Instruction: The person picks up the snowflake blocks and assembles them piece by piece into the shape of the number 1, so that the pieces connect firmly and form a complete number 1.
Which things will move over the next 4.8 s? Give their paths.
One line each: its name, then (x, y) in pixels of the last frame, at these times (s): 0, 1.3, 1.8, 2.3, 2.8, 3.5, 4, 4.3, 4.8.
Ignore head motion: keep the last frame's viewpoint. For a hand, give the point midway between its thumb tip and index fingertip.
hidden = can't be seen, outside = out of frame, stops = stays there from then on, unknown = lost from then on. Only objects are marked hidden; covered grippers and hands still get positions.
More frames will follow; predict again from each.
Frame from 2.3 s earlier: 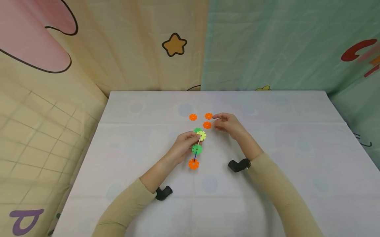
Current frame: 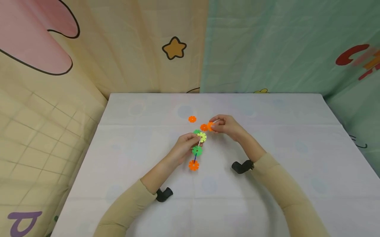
multicolored snowflake block chain: (197, 151) (196, 156) (199, 158) (202, 157) (201, 160) (200, 158) (202, 158) (203, 163) (201, 163)
orange snowflake block: (211, 126) (206, 133) (205, 134) (208, 131) (208, 134) (210, 134) (210, 134) (207, 138) (206, 138)
left hand: (200, 139) (200, 143) (202, 145) (205, 142) (204, 146) (205, 144) (206, 141) stops
right hand: (209, 125) (206, 133) (206, 135) (207, 133) (209, 136) (209, 134) (210, 133) (206, 137) (205, 133)

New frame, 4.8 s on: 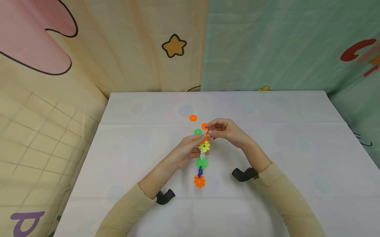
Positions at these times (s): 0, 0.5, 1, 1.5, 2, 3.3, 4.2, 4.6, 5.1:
multicolored snowflake block chain: (202, 163) (199, 161) (197, 158) (197, 159) (197, 160) (194, 161) (189, 160) stops
orange snowflake block: (207, 138) (200, 137) (198, 135) (198, 135) stops
left hand: (206, 139) (200, 138) (197, 135) (198, 136) stops
right hand: (206, 132) (210, 127) (205, 125) (204, 127) (207, 126) (200, 128) (199, 129) (199, 129) (203, 128)

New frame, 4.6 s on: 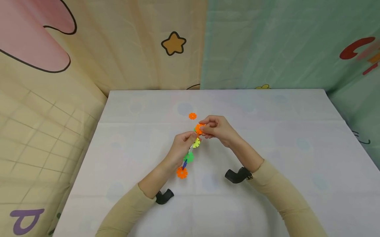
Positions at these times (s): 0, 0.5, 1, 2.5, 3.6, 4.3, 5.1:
orange snowflake block: (200, 129) (201, 129) (202, 130) (191, 128) stops
green snowflake block: (195, 130) (195, 130) (195, 130) (195, 130) (198, 130) (197, 128) (199, 123)
left hand: (197, 136) (200, 136) (198, 134) (190, 132) stops

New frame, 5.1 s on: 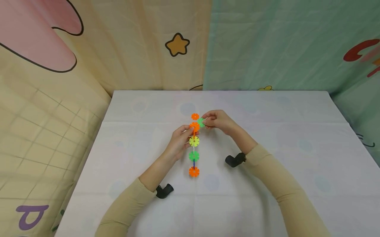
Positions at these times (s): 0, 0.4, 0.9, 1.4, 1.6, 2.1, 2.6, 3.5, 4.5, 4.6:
multicolored snowflake block chain: (194, 157) (195, 157) (195, 157) (195, 158) (194, 158) (194, 162) (195, 167) stops
orange snowflake block: (194, 134) (195, 134) (196, 134) (196, 135) (196, 135) (197, 140) (200, 144) (201, 144) (199, 142) (198, 141)
orange snowflake block: (195, 127) (195, 127) (196, 128) (197, 128) (197, 129) (199, 133) (201, 137) (203, 137) (201, 134) (200, 134)
left hand: (193, 129) (194, 129) (195, 129) (195, 130) (195, 130) (197, 134) (200, 137) (202, 137) (199, 129) (199, 128)
right hand: (201, 120) (200, 118) (199, 118) (199, 117) (199, 118) (200, 123) (203, 127) (204, 129) (197, 125) (196, 125)

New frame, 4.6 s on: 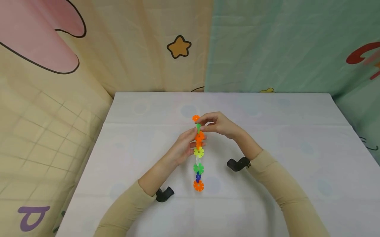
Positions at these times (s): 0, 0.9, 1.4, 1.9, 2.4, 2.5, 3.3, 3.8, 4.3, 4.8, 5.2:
multicolored snowflake block chain: (198, 169) (193, 169) (192, 167) (193, 168) (193, 168) (193, 168) (189, 169) (189, 167) (188, 168) (196, 166) (198, 165)
orange snowflake block: (196, 118) (196, 118) (196, 119) (198, 118) (198, 119) (199, 119) (199, 124) (200, 123) (200, 124) (202, 121) (204, 120)
right hand: (197, 127) (196, 117) (195, 119) (197, 117) (197, 118) (197, 118) (198, 124) (199, 122) (200, 124) (202, 119) (205, 116)

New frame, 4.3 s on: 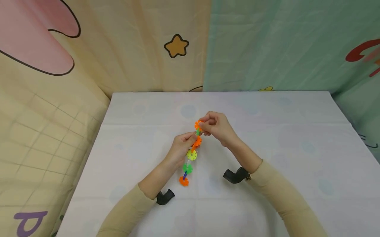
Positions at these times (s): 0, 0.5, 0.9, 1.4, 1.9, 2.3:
multicolored snowflake block chain: (188, 169) (195, 168) (197, 167) (199, 157) (205, 146) (210, 139)
orange snowflake block: (194, 148) (199, 145) (200, 143) (198, 134) (203, 124) (208, 119)
orange snowflake block: (198, 142) (201, 138) (201, 136) (198, 127) (202, 118) (208, 113)
green snowflake block: (198, 133) (201, 130) (202, 128) (198, 119) (201, 111) (207, 107)
orange snowflake block: (199, 125) (201, 122) (203, 120) (197, 112) (200, 104) (206, 100)
left hand: (198, 135) (199, 131) (200, 129) (195, 120) (199, 111) (205, 107)
right hand: (199, 124) (201, 119) (204, 117) (206, 135) (206, 136) (212, 128)

